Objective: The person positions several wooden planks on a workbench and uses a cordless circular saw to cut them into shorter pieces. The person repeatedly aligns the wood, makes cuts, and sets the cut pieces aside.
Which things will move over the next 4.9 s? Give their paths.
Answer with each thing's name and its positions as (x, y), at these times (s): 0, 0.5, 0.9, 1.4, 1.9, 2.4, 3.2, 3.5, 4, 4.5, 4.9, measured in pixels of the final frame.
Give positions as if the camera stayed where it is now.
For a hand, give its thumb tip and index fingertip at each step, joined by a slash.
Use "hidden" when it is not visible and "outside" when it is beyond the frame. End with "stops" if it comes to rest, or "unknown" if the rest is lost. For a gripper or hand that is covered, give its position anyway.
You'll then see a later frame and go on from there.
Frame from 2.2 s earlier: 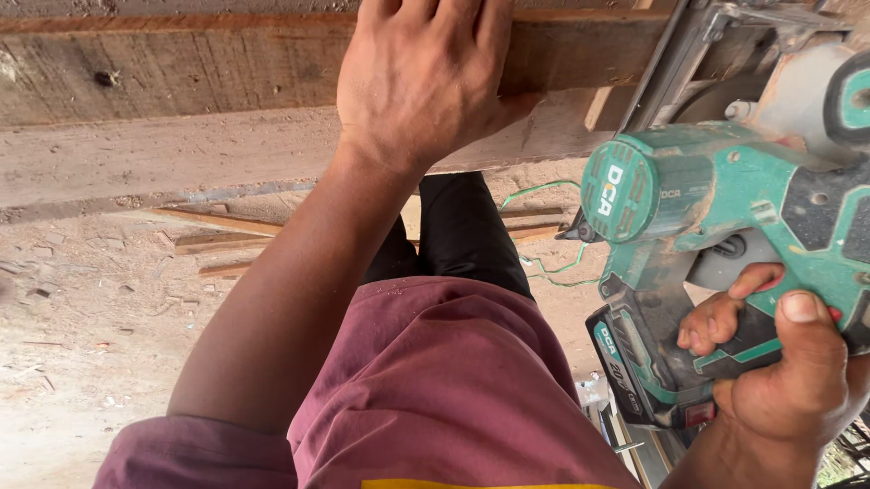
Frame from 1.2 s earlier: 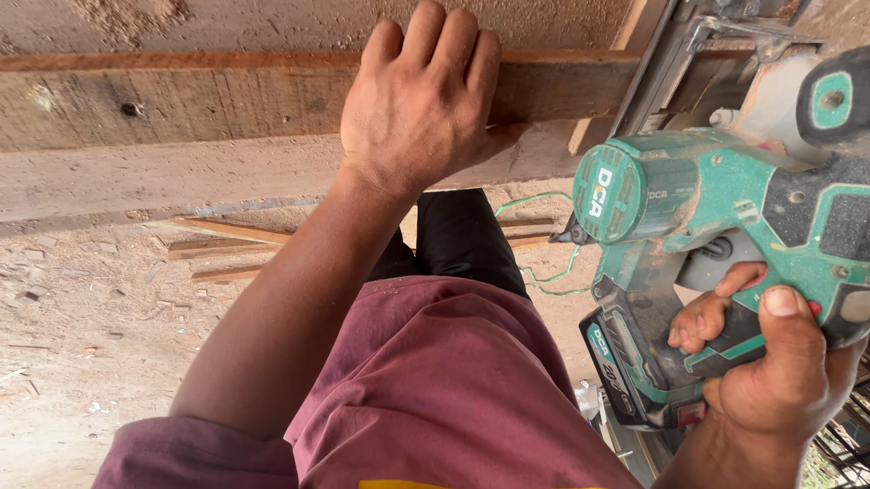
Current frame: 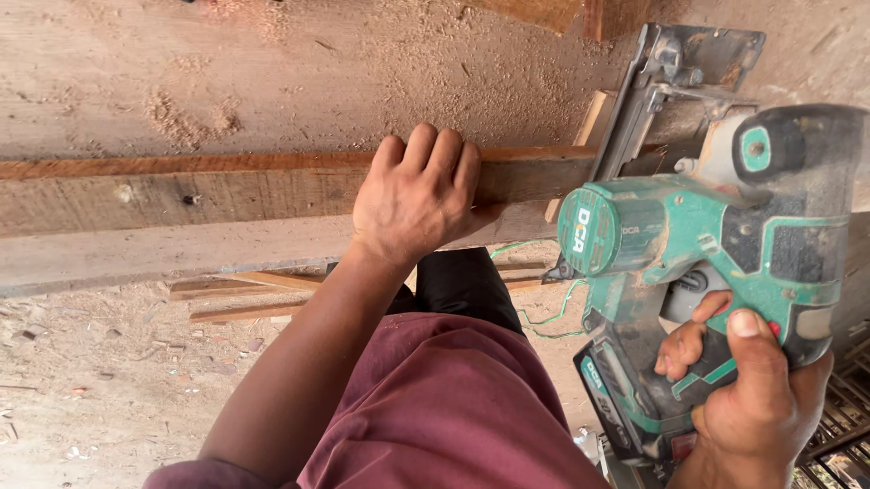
green cordless circular saw: (707, 251) (707, 237) (766, 314) (650, 365) (578, 300) (596, 269) (615, 277) (678, 272) (723, 194) (745, 191) (716, 180)
long brown wooden plank: (272, 187) (252, 191) (209, 187) (144, 210) (207, 184) (158, 200) (545, 183) (464, 164) (301, 181) (332, 167) (317, 160)
small wooden offcut with a hole: hidden hidden hidden (690, 156) (685, 106) outside stops
left hand: (499, 207)/(463, 149) (495, 201)/(459, 145) (491, 193)/(452, 120) (534, 193)/(516, 102) (641, 103)/(654, 63) (406, 189)/(408, 93) (677, 201)/(724, 140) (456, 201)/(430, 102) (489, 160)/(509, 113) (618, 161)/(649, 120) (381, 198)/(325, 104)
right hand: (743, 320)/(713, 314) (750, 276)/(715, 272) (786, 372)/(758, 348) (656, 384)/(640, 387) (569, 308)/(565, 318) (586, 283)/(580, 295) (617, 299)/(608, 310) (678, 288)/(668, 288) (739, 246)/(729, 230) (756, 241)/(746, 225) (733, 215)/(718, 201)

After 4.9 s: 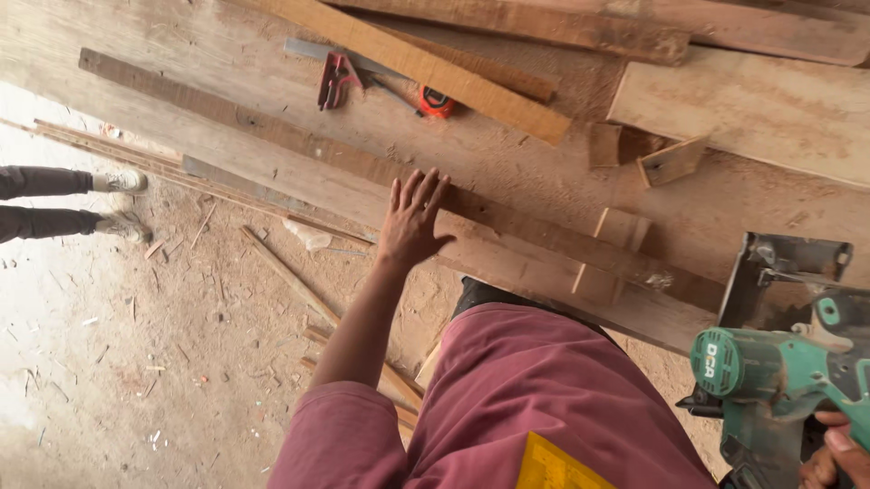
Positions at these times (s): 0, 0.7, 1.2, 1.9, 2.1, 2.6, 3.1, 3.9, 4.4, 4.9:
green cordless circular saw: (788, 367) (686, 388) (666, 425) (710, 446) (732, 439) (739, 410) (724, 415) (765, 451) (805, 453) (797, 451)
long brown wooden plank: (435, 193) (452, 202) (498, 220) (579, 259) (607, 261) (608, 264) (635, 277) (539, 236) stops
left hand: (461, 238)/(449, 172) (446, 216)/(443, 176) (463, 232)/(461, 183) (567, 278)/(561, 237) (609, 288)/(610, 244) (575, 277)/(579, 222) (536, 261)/(526, 218) (450, 234)/(445, 165) (617, 358)/(660, 344) (517, 243)/(497, 191)
right hand: (813, 413)/(796, 394) (704, 417)/(698, 409) (674, 456)/(678, 445) (717, 482)/(715, 470) (743, 476)/(737, 465) (761, 450)/(736, 435) (738, 448)/(711, 438) (791, 488)/(767, 479) outside/(806, 487) outside/(796, 485)

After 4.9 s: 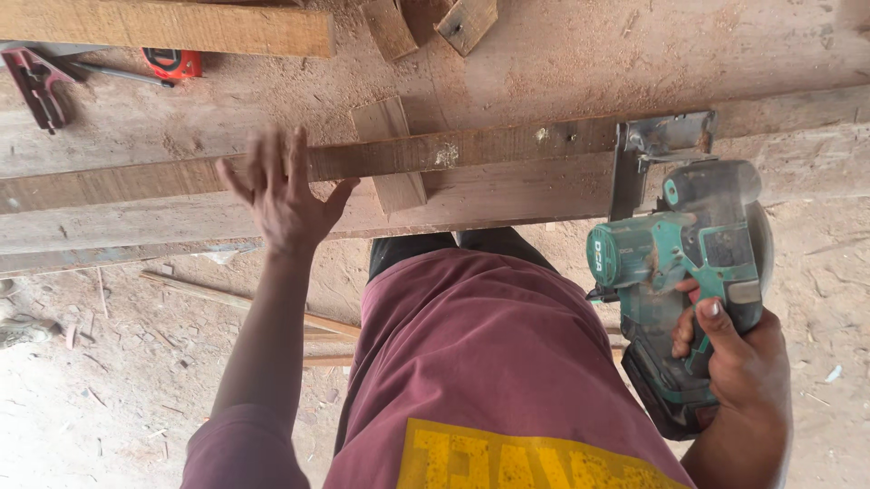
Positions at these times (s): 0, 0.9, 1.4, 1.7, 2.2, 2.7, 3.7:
green cordless circular saw: (680, 265) (599, 282) (502, 347) (470, 319) (525, 301) (492, 305) (402, 286)
long brown wooden plank: (394, 156) (418, 150) (340, 157) (342, 157) (307, 177) (358, 172) (292, 166)
left hand: (364, 178)/(307, 131) (377, 182)/(343, 135) (315, 185)/(282, 138) (362, 185)/(328, 128) (316, 208)/(285, 158) (396, 195)/(372, 143) (355, 192)/(324, 136)
right hand: (706, 300)/(688, 294) (612, 309)/(599, 304) (521, 368)/(519, 357) (491, 355)/(494, 339) (553, 346)/(546, 340) (513, 346)/(517, 332) (411, 317)/(429, 306)

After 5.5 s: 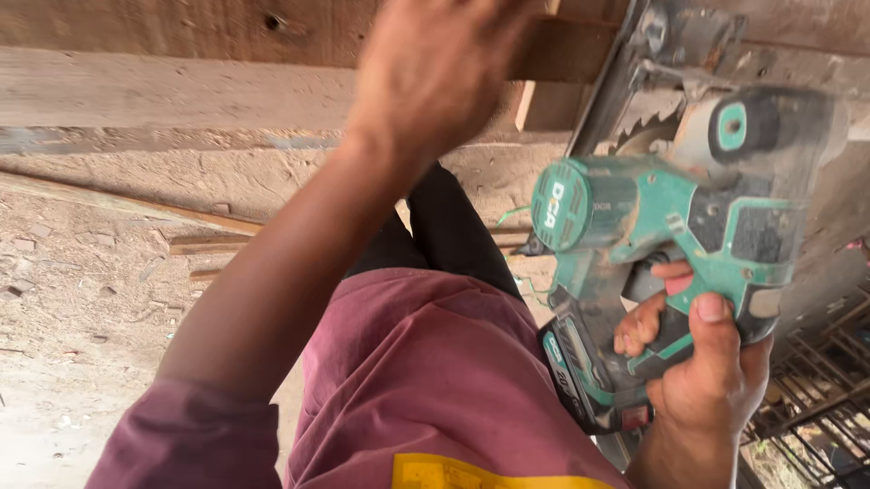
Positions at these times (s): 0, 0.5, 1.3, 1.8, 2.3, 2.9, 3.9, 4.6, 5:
long brown wooden plank: (381, 30) (384, 20) (385, 31) (368, 37) (366, 46) (369, 54) (365, 74) (354, 90) (346, 97)
left hand: (511, 57)/outside (566, 69)/outside (552, 80)/outside (528, 83)/outside (520, 69)/(527, 7) (527, 88)/(521, 17) (524, 117)/(516, 42) (518, 131)/(510, 65) (513, 125)/(504, 74)
right hand: (710, 301)/(671, 280) (713, 291)/(677, 272) (704, 297)/(676, 288) (698, 301)/(670, 293) stops

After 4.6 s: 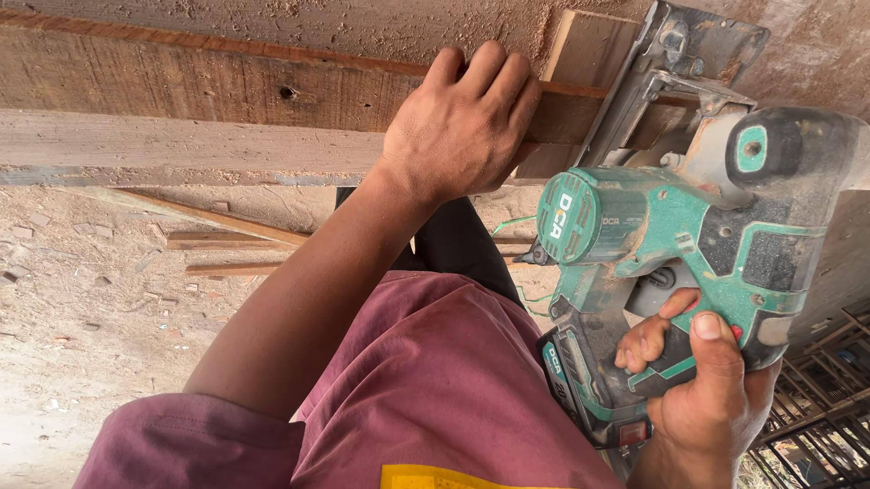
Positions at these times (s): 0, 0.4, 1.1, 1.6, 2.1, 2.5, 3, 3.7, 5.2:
green cordless circular saw: (691, 231) (690, 229) (688, 230) (681, 233) (689, 224) (694, 215) (710, 176) (656, 141) (499, 180)
long brown wooden plank: (367, 98) (354, 102) (344, 105) (338, 100) (327, 103) (312, 104) (284, 91) (165, 48) (108, 9)
shorter brown plank section: hidden hidden hidden hidden hidden hidden hidden (806, 135) outside
left hand: (530, 143)/(524, 77) (525, 137)/(519, 86) (523, 158)/(515, 107) (521, 166)/(510, 117) (520, 174)/(511, 129) (521, 176)/(510, 133) (523, 166)/(508, 123) (493, 96)/(477, 41) (523, 13)/outside
right hand: (702, 323)/(679, 311) (700, 322)/(677, 308) (698, 321)/(676, 311) (690, 320)/(676, 299) (707, 313)/(690, 293) (713, 299)/(694, 283) (738, 241)/(704, 245) (681, 168)/(655, 172) (483, 206)/(482, 213)

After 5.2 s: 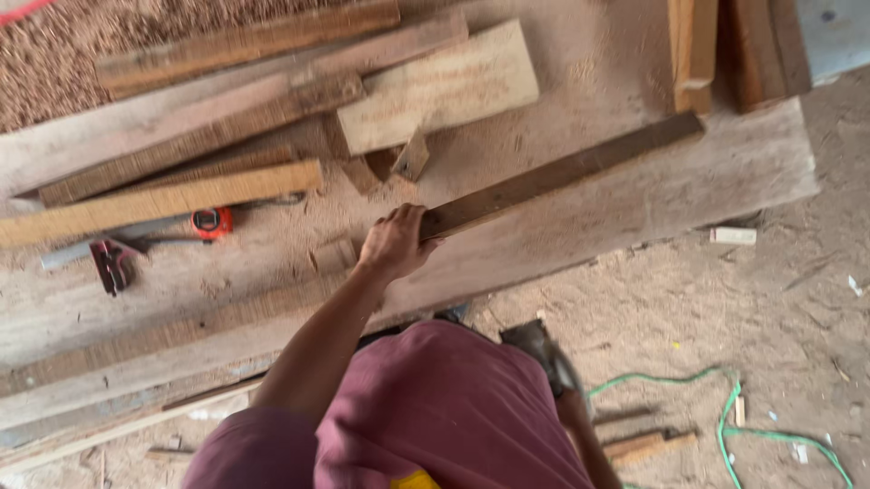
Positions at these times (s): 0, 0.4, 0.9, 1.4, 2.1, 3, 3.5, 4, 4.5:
green cordless circular saw: (544, 356) (551, 361) (569, 374) (664, 356) (576, 243) (614, 230) (631, 240) (647, 265) (670, 283)
long brown wooden plank: (183, 330) (183, 330) (183, 330) (209, 328) (240, 313) (305, 297) (354, 279) (361, 279) (390, 265)
shorter brown plank section: (544, 179) (390, 62) (294, 103) (294, 103) (294, 103) (294, 103) (294, 103) hidden hidden
left hand: (438, 243)/(419, 208) (323, 143)/(296, 94) (303, 217)/(278, 227) (369, 290)/(364, 269) (323, 292)/(312, 264) (372, 326)/(330, 291) (375, 289)/(354, 258) (448, 278)/(402, 221) (421, 308)/(380, 260)
right hand: (539, 387)/(547, 394) (536, 372)/(542, 377) (575, 402)/(577, 403) (664, 388)/(661, 379) (605, 276)/(598, 259) (646, 260)/(639, 243) (659, 270)/(650, 252) (680, 297)/(667, 276) (712, 312)/(701, 307)

